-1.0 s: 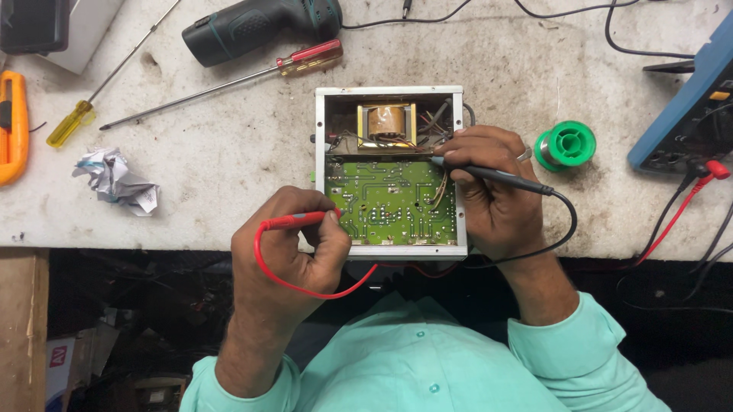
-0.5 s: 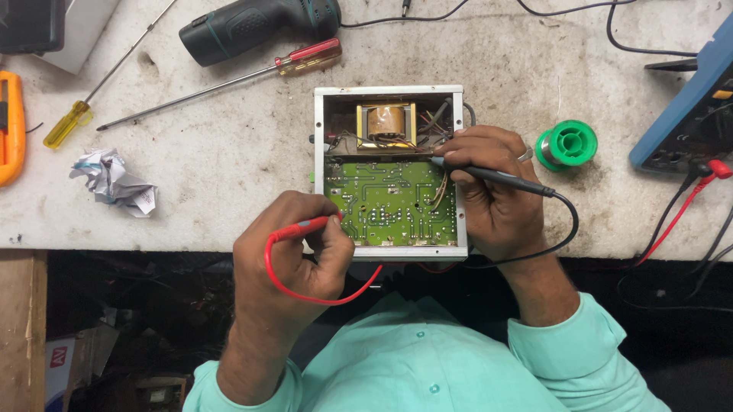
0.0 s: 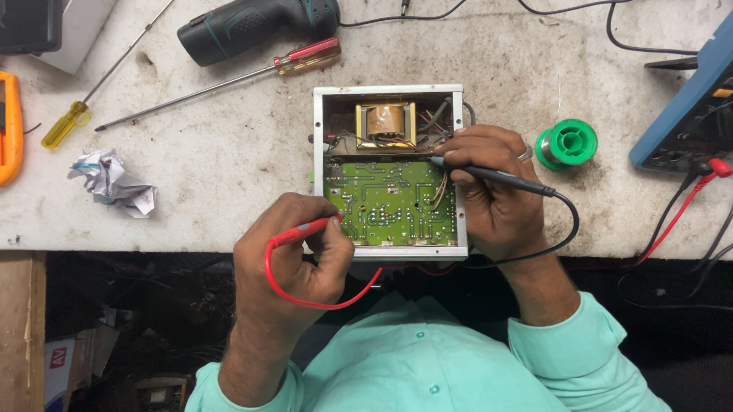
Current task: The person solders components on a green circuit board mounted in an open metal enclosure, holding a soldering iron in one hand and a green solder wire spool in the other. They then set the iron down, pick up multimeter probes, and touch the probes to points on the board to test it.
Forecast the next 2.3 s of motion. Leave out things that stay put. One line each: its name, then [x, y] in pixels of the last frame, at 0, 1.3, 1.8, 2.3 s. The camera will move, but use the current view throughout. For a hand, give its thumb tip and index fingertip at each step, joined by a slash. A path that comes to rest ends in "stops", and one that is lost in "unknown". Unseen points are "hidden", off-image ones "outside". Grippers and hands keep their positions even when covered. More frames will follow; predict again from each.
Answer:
red multimeter probe: [304, 230] [262, 168] [280, 176] [280, 176]
black multimeter probe: [490, 174] [519, 158] stops
left hand: [336, 219]/[331, 213] [233, 187]/[258, 151] [202, 205]/[202, 175] [449, 339]/[497, 315]
right hand: [447, 170]/[453, 157] [534, 158]/[503, 104] outside [681, 348]/outside

